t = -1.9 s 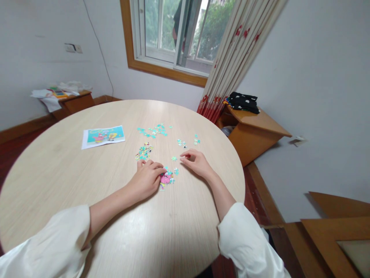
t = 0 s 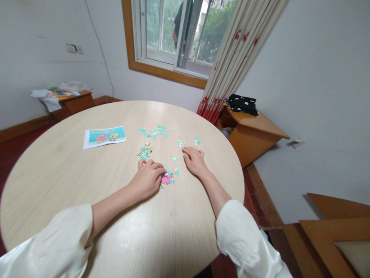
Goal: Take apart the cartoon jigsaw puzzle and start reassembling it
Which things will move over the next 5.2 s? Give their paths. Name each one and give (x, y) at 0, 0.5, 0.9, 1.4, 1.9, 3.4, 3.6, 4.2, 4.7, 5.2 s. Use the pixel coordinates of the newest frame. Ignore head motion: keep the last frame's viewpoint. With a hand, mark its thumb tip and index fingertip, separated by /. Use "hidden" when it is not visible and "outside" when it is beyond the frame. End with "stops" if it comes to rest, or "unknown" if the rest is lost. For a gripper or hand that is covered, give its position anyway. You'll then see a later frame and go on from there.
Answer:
turquoise and white puzzle piece: (180, 144) (180, 144) (180, 144) (175, 147) (169, 151) (167, 161) (169, 165) (170, 165) (171, 158) (172, 152)
right hand: (185, 154)/(180, 151) (184, 153)/(180, 152) (187, 149)/(183, 146) (178, 148)/(175, 145) (172, 151)/(170, 150) (168, 162)/(165, 162) (173, 166)/(170, 166) (172, 166)/(170, 166) (168, 160)/(164, 161) (197, 150)/(189, 147)

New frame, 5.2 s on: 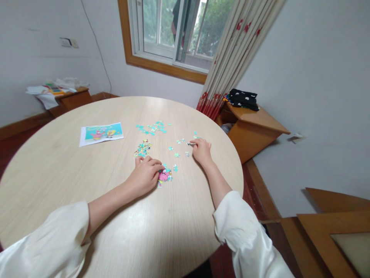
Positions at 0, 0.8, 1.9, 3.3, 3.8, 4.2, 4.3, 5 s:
left hand: (157, 170)/(165, 172) (155, 168)/(163, 171) (152, 165)/(155, 172) (152, 165)/(156, 172) (168, 177)/(163, 162) (168, 181)/(167, 167) (166, 176)/(167, 168) (180, 203)/(176, 183)
right hand: (196, 146)/(188, 144) (197, 147)/(188, 146) (181, 160)/(182, 158) (184, 146)/(180, 142) (182, 147)/(180, 147) (181, 147)/(179, 147) (182, 148)/(179, 148) (175, 171)/(170, 151)

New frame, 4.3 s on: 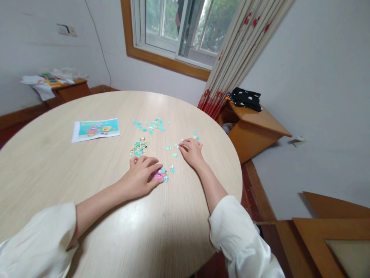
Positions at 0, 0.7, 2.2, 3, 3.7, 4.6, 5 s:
green and yellow puzzle piece: (175, 155) (175, 155) (175, 155) (174, 158) (170, 154) (169, 153) (167, 158)
left hand: (163, 178)/(164, 168) (175, 207)/(172, 185) (173, 203)/(168, 179) stops
right hand: (180, 147)/(178, 147) (172, 172)/(168, 151) (177, 155)/(176, 153) (175, 159)/(175, 157) (170, 155)/(167, 155) (168, 153)/(172, 152) (166, 157)/(168, 155)

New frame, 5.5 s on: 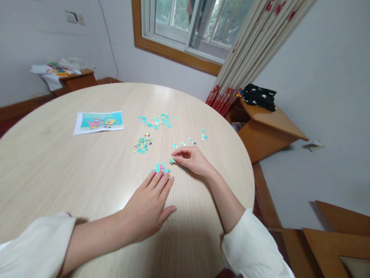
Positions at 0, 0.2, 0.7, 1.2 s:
green and yellow puzzle piece: (172, 160) (172, 160) (169, 159) (164, 161)
right hand: (171, 160)/(171, 159) (172, 158)/(168, 158) (170, 156)/(163, 158) (166, 157)/(157, 160)

